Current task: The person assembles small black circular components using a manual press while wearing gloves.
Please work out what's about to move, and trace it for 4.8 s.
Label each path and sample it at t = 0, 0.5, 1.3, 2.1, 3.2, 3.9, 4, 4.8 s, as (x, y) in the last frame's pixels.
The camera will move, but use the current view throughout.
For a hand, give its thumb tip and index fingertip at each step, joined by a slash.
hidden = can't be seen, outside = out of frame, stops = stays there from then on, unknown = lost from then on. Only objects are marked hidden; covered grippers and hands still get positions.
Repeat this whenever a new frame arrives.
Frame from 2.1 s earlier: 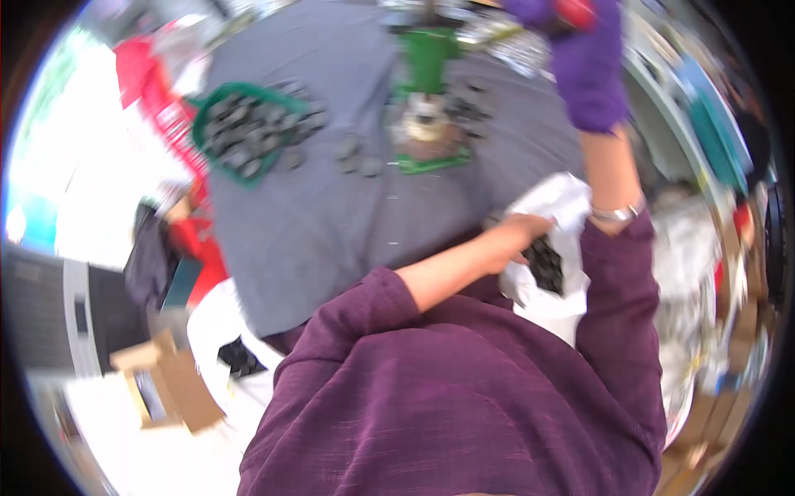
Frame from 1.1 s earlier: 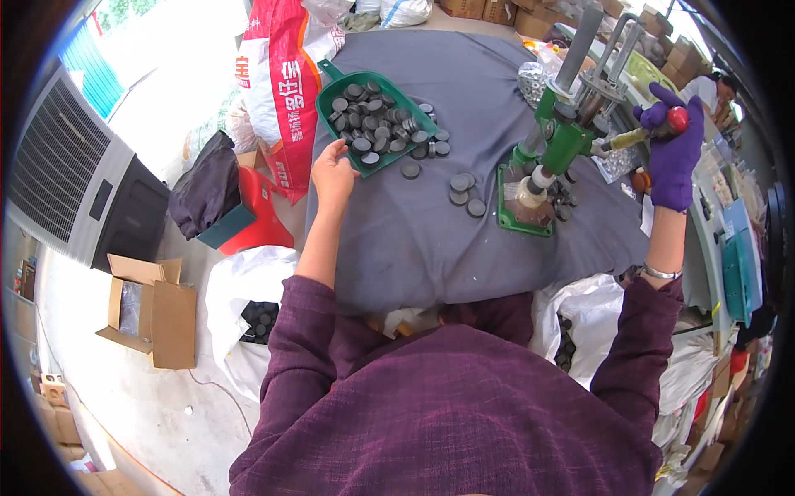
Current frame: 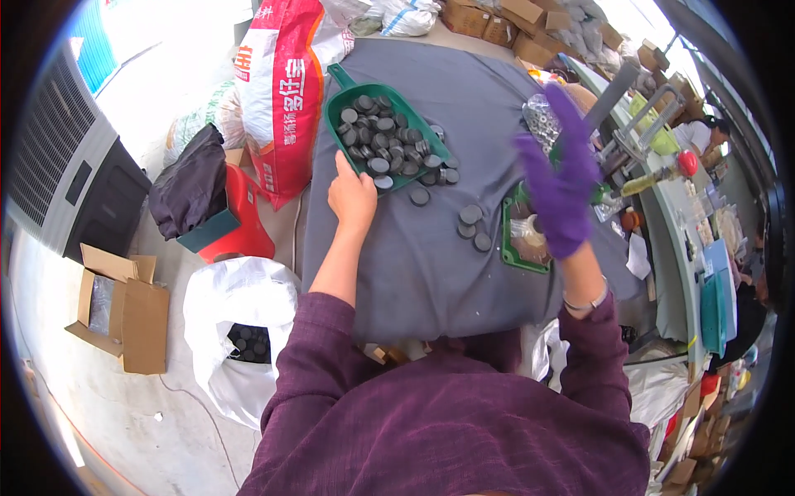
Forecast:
stack of black round caps: hidden hidden hidden hidden (358, 139) (350, 111) (356, 108) (362, 116)
left hand: (364, 172)/(340, 155) (372, 185)/(343, 150) (375, 181)/(370, 163) (350, 164)/(351, 148) (354, 148)/(351, 129) (354, 121)/(340, 106) (363, 112)/(347, 95) (361, 125)/(363, 108)
right hand: (521, 138)/(548, 97) (335, 136)/(337, 125) (407, 167)/(402, 155) (528, 264)/(532, 254) (520, 269)/(525, 257) (517, 268)/(523, 256) (521, 270)/(526, 259) (514, 270)/(521, 259)

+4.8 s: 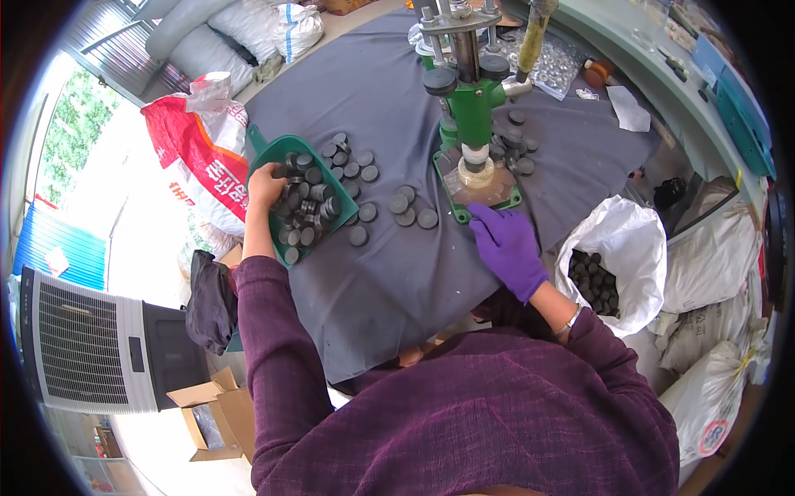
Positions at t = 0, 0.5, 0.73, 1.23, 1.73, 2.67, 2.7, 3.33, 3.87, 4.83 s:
stack of black round caps: (281, 171) (278, 171) (277, 177) (304, 203) (320, 188) (316, 188) (316, 187) (405, 194) hidden hidden
left hand: (284, 180)/(277, 164) (289, 177)/(282, 163) (289, 184)/(273, 166) (313, 208)/(304, 202) (328, 198)/(311, 190) (327, 198)/(311, 181) (326, 198)/(310, 181) (418, 217)/(403, 180) (561, 257)/(564, 225) (292, 253)/(283, 246)

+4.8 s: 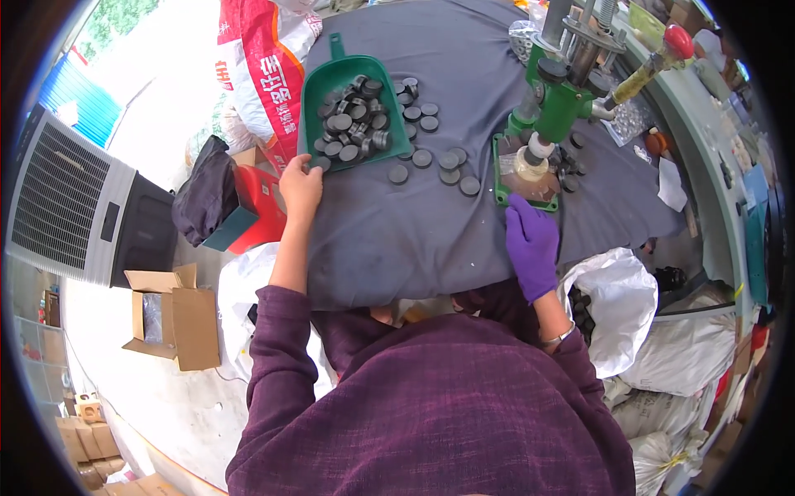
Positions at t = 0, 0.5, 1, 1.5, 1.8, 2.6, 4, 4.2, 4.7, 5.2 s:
stack of black round caps: hidden hidden hidden (360, 137) (361, 136) (403, 168) (487, 244) (506, 247) hidden hidden
left hand: (315, 168)/(307, 158) (339, 162)/(335, 156) (366, 150)/(359, 135) (358, 153)/(353, 139) (364, 152)/(359, 134) (401, 173)/(401, 144) (484, 225)/(515, 218) (514, 220)/(522, 228) (628, 283)/(621, 268) (370, 181)/(370, 171)
right hand: (511, 212)/(513, 200) (511, 213)/(513, 198) (511, 211)/(516, 197) (500, 218)/(504, 204) (500, 221)/(504, 203) (508, 213)/(513, 201) (506, 218)/(510, 201) (494, 227)/(498, 212) (506, 213)/(509, 199) (506, 211)/(509, 199)

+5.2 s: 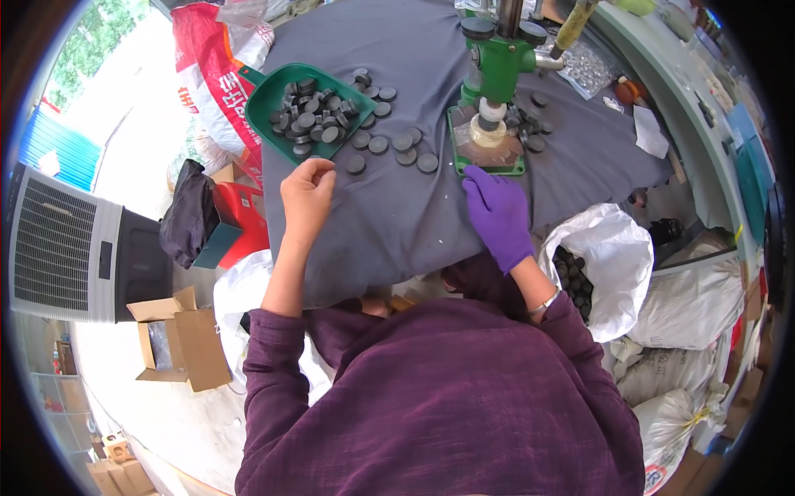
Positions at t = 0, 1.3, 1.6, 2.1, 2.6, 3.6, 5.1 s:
stack of black round caps: hidden (404, 153) (396, 144) (424, 158) (412, 157) (405, 162) hidden
left hand: (332, 176)/(331, 167) (407, 162)/(410, 140) (401, 153)/(403, 133) (427, 166)/(427, 147) (430, 175)/(419, 133) (417, 174)/(411, 148) (482, 143)/(464, 123)
right hand: (469, 183)/(471, 171) (470, 186)/(471, 173) (468, 186)/(471, 173) (469, 185)/(471, 171) (470, 187)/(472, 174) (471, 186)/(474, 172) (507, 192)/(506, 170)

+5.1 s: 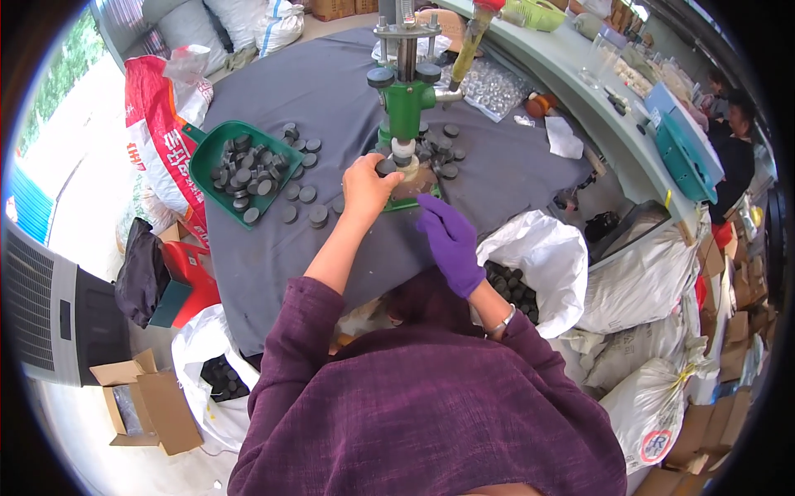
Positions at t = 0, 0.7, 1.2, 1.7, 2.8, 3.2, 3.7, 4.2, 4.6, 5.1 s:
press lever with red knob: (471, 43) (479, 42) (481, 61) (479, 138) (482, 63) (484, 98) (481, 114) (481, 77) (477, 134) (482, 103)
black round cap: (339, 206) (339, 206) (339, 206) (339, 206) (339, 206) (339, 206) (345, 203) (396, 161) (397, 161) hidden
left hand: (401, 177)/(384, 162) (407, 172)/(393, 154) (407, 172)/(394, 154) (381, 179)/(367, 154) (412, 166)/(378, 128) (418, 171)/(380, 128) (348, 215)/(346, 195) (406, 170)/(377, 128) (411, 168)/(379, 129) (325, 232)/(322, 210)
right hand: (427, 217)/(424, 197) (532, 5)/outside outside (504, 166)/(491, 139) outside (517, 76)/(506, 46) (517, 106)/(494, 84) (506, 5)/(477, 2) (502, 166)/(485, 149) (521, 72)/(492, 53)

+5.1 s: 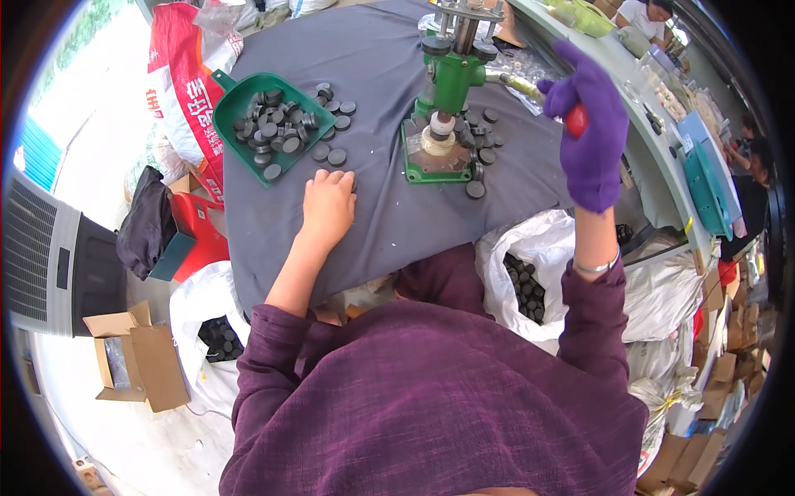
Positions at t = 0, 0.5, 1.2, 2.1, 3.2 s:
press lever with red knob: (534, 94) (535, 68) (518, 122) (536, 73) (534, 78)
black round cap: (350, 184) (426, 135) hidden hidden hidden
black round cap: (314, 175) (314, 175) (314, 175) (433, 135) hidden
black round cap: (337, 156) (337, 156) (337, 156) (337, 156) (391, 150)
left hand: (348, 198)/(347, 176) (431, 149)/(417, 110) (382, 152)/(375, 126) (442, 144)/(416, 102) (392, 164)/(382, 134)
right hand: (585, 74)/(558, 49) (591, 25)/(557, 7) (543, 163)/(530, 138) (589, 42)/(554, 15) (590, 51)/(555, 25)

